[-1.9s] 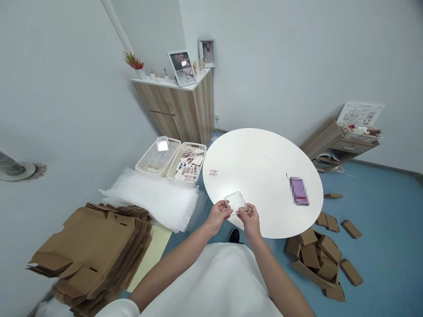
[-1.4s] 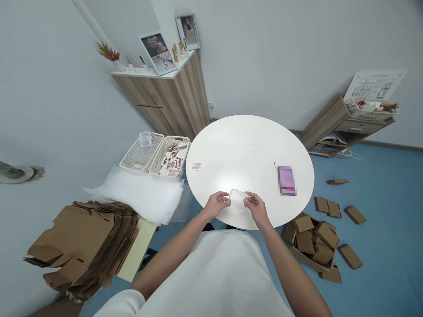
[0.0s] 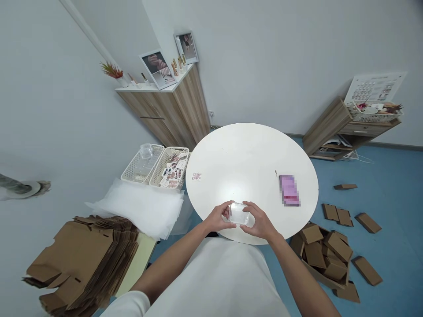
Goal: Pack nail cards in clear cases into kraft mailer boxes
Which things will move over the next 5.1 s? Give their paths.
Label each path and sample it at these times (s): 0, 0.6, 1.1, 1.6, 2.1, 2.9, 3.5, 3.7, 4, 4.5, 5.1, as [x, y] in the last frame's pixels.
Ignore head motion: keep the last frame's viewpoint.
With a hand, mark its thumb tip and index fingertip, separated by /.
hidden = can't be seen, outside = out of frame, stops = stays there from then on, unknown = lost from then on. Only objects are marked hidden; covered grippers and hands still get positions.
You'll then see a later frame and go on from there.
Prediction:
clear plastic hinged case: [239, 214] [241, 217] [242, 213] [243, 215] [242, 210] [241, 205] [242, 200] [243, 201] [243, 202] [243, 197] [243, 197]
left hand: [236, 228]/[237, 203] [239, 232]/[239, 207] [236, 225]/[236, 205] [234, 226]/[234, 219] [233, 222]/[233, 216] [233, 219]/[232, 210] [235, 217]/[236, 208] [233, 218]/[232, 210] [209, 207]/[212, 203] [192, 183]/[195, 176] [194, 182]/[196, 174]
right hand: [243, 227]/[243, 213] [246, 230]/[246, 216] [247, 225]/[247, 211] [252, 204]/[249, 211] [253, 212]/[251, 206] [248, 216]/[251, 210] [248, 211]/[249, 206] [249, 213]/[251, 208] [249, 213]/[253, 207] [207, 187]/[209, 180] [202, 184]/[205, 173]

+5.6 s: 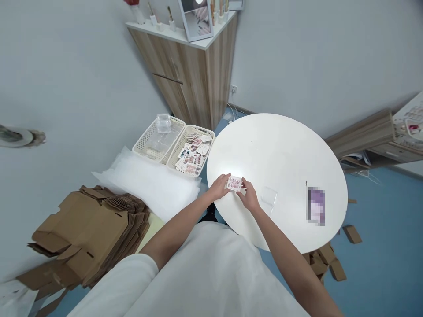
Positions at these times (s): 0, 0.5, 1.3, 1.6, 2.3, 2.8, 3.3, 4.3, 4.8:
clear plastic hinged case: [268, 202] [268, 202] [268, 202] [267, 204] [268, 206] [279, 218] [283, 224] stops
pink press-on nail card: [235, 184] [262, 211] [266, 210] [266, 210] [267, 212] [279, 224] [283, 231] [285, 223] [287, 223]
left hand: [230, 191]/[232, 175] [254, 219]/[259, 203] [258, 216]/[262, 202] [259, 216]/[260, 198] [261, 212]/[257, 202] [272, 223]/[268, 211] [276, 232]/[272, 217] [276, 221]/[272, 210] [281, 227]/[274, 231]
right hand: [238, 192]/[242, 177] [263, 221]/[267, 207] [268, 219]/[270, 206] [268, 219]/[273, 205] [274, 217]/[274, 208] [288, 229]/[288, 219] [294, 223]/[288, 213] [294, 229]/[289, 219] [295, 229]/[290, 220]

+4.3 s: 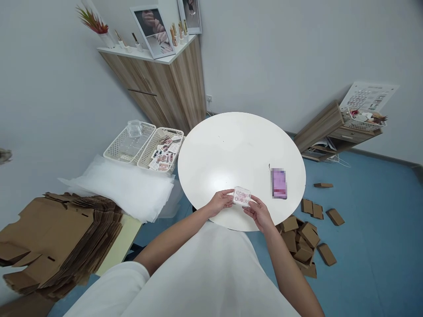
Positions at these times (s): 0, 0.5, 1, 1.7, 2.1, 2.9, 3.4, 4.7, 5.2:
clear plastic hinged case: [242, 196] [243, 196] [244, 196] [244, 193] [230, 189] [192, 170] [187, 166] [187, 161] [187, 161]
pink press-on nail card: [242, 197] [243, 197] [244, 196] [244, 193] [230, 189] [192, 170] hidden hidden [187, 161]
left hand: [234, 197]/[235, 190] [239, 200]/[236, 208] [238, 200]/[236, 208] [235, 196]/[236, 197] [223, 192]/[222, 186] [188, 175]/[188, 168] [187, 174]/[184, 167] [187, 173]/[181, 164] [176, 196]/[175, 191]
right hand: [250, 202]/[249, 196] [251, 201]/[250, 196] [250, 201]/[248, 211] [249, 199]/[249, 208] [235, 195]/[235, 192] [194, 176]/[200, 170] [187, 171]/[189, 168] [189, 173]/[197, 167] [194, 187]/[196, 182]

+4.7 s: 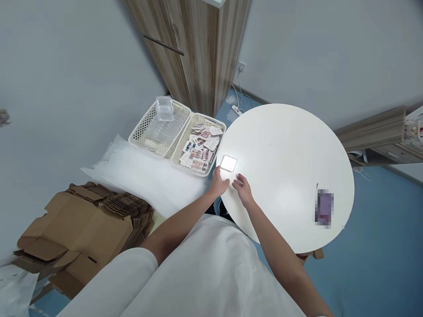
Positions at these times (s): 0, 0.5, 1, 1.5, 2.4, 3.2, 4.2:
left hand: [228, 180]/[220, 167] [216, 206]/[213, 198] [195, 215]/[191, 206] [178, 206]/[170, 193] [173, 203]/[170, 192] [175, 200]/[173, 191] [168, 196]/[162, 188]
right hand: [234, 184]/[239, 174] [240, 203]/[239, 194] [210, 213]/[208, 205] [181, 199]/[182, 183] [179, 196]/[180, 185] [178, 205]/[172, 194] [173, 187]/[173, 182]

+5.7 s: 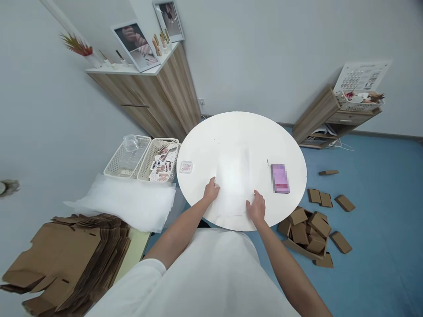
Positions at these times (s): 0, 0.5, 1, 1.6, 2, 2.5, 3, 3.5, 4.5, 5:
clear plastic hinged case: [186, 166] [186, 166] [186, 166] [184, 166] [200, 171] [235, 186] [234, 193] [234, 193] [234, 193] [229, 204]
pink press-on nail card: [186, 166] [186, 166] [186, 166] [186, 168] [205, 174] [235, 188] [235, 188] [236, 189] hidden hidden
left hand: [219, 185]/[215, 179] [224, 198]/[224, 187] [217, 193]/[215, 182] [184, 178]/[180, 169] [198, 184]/[197, 174] [227, 199]/[229, 189] [226, 207]/[227, 195] [219, 226]/[224, 203] [216, 201]/[216, 202] [220, 208]/[227, 206]
right hand: [249, 201]/[253, 192] [243, 201]/[245, 191] [237, 194]/[240, 184] [192, 178]/[192, 168] [209, 187]/[210, 175] [243, 203]/[241, 191] [240, 211]/[238, 201] [238, 206]/[237, 208] [243, 208]/[242, 210] [241, 213]/[236, 208]

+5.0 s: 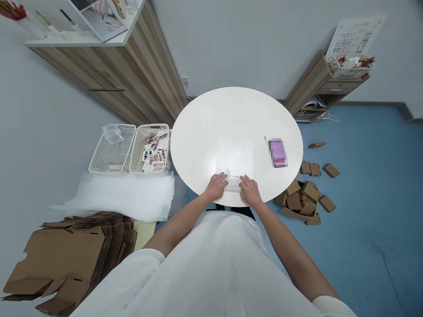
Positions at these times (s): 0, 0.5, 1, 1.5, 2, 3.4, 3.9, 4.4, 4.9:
white foam wrapping sheet: [234, 167] [233, 172] [233, 171] [233, 172] [233, 173] [232, 175] [232, 175] [235, 176] [229, 178]
left hand: [223, 189]/[230, 186] [228, 195]/[230, 186] [227, 184]/[224, 189] [217, 179]/[213, 182] [216, 180]/[213, 182] [227, 178]/[225, 180] [219, 175]/[215, 176] [229, 188]/[233, 178] [227, 195]/[231, 183]
right hand: [243, 190]/[238, 187] [236, 195]/[236, 189] [236, 185]/[237, 187] [244, 181]/[243, 181] [247, 182]/[247, 181] [236, 178]/[237, 180] [245, 176]/[244, 176] [247, 186]/[255, 180] [242, 180]/[246, 175]

